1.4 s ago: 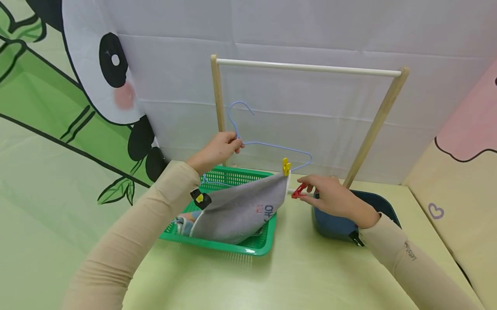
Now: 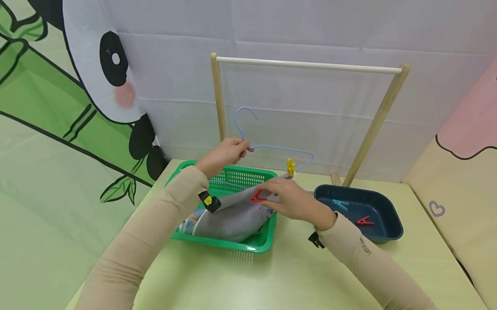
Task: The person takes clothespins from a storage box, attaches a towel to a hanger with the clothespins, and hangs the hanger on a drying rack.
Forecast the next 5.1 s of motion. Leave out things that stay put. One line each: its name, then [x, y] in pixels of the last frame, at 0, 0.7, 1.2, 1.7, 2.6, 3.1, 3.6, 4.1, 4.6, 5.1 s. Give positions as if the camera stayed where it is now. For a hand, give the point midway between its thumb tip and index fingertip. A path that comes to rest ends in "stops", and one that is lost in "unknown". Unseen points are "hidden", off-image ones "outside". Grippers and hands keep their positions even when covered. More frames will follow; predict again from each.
blue wire hanger: [251, 146] [252, 137] stops
gray towel: [239, 214] [245, 214] [249, 212] [249, 213] [248, 215] [248, 215] [248, 214] [247, 212] [247, 209] [249, 205]
yellow clothespin: [290, 167] [297, 156] [300, 155] [300, 157] [299, 157] [298, 157] [298, 157] [297, 157] [295, 158] hidden
red clothespin: [259, 198] [248, 194] [244, 192] [238, 193] [233, 195] [232, 194] [232, 191] [229, 189] [225, 188] [224, 187]
left hand: [243, 149] [247, 138] stops
right hand: [252, 198] [244, 195] [241, 193] [235, 195] [230, 196] [228, 196] [229, 190] [238, 189] [257, 180] [271, 166]

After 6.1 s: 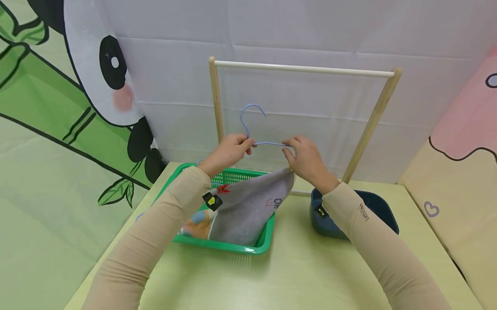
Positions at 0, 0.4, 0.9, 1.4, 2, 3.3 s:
blue wire hanger: [255, 143] [254, 143] [256, 140] [261, 130] [271, 119] [304, 104]
gray towel: [248, 207] [249, 206] [248, 204] [251, 200] [255, 192] [280, 173]
yellow clothespin: hidden hidden [294, 167] [300, 161] [308, 154] [332, 139]
red clothespin: [223, 189] [223, 189] [223, 186] [227, 176] [233, 164] [265, 150]
left hand: [248, 144] [250, 145] [249, 143] [241, 143] [229, 141] [241, 137]
right hand: [275, 147] [273, 148] [275, 145] [282, 138] [293, 128] [322, 112]

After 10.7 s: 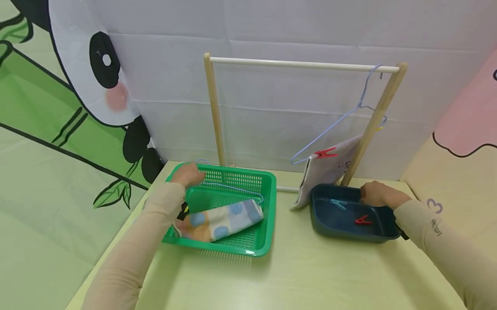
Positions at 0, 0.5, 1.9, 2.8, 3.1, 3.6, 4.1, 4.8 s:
blue wire hanger: [203, 183] [203, 183] [202, 182] [202, 179] [200, 176] [198, 173] [196, 166] [200, 161]
red clothespin: [363, 221] [363, 221] [358, 222] [353, 219] [352, 219] [350, 214] [351, 213] [348, 210]
left hand: [194, 178] [194, 181] [199, 185] [197, 177] [195, 174] [194, 176] [193, 168] [193, 161]
right hand: [353, 201] [351, 212] [352, 220] [352, 221] [351, 221] [347, 217] [349, 214] [344, 210]

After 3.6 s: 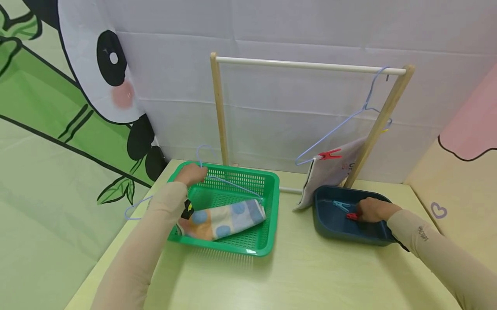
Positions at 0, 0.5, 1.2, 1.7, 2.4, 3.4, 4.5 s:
blue wire hanger: [202, 171] [201, 164] [204, 160] [210, 156] stops
colorful polka-dot towel: [223, 220] [222, 218] [221, 214] [224, 212] [223, 206] stops
red clothespin: [353, 216] [354, 214] [352, 211] [350, 208] [347, 204] [328, 202] [290, 196]
left hand: [198, 175] [197, 167] [198, 160] [204, 157] [207, 154] [210, 156] [208, 160]
right hand: [350, 219] [352, 216] [347, 212] [345, 207] [341, 203] [321, 203] [285, 197]

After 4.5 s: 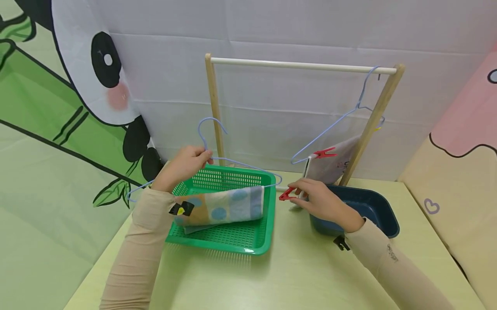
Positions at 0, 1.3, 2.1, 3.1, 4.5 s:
red clothespin: [287, 195] [264, 189] [260, 189] [258, 187] [257, 182]
right hand: [282, 195] [258, 192] [253, 192] [251, 189] [248, 184]

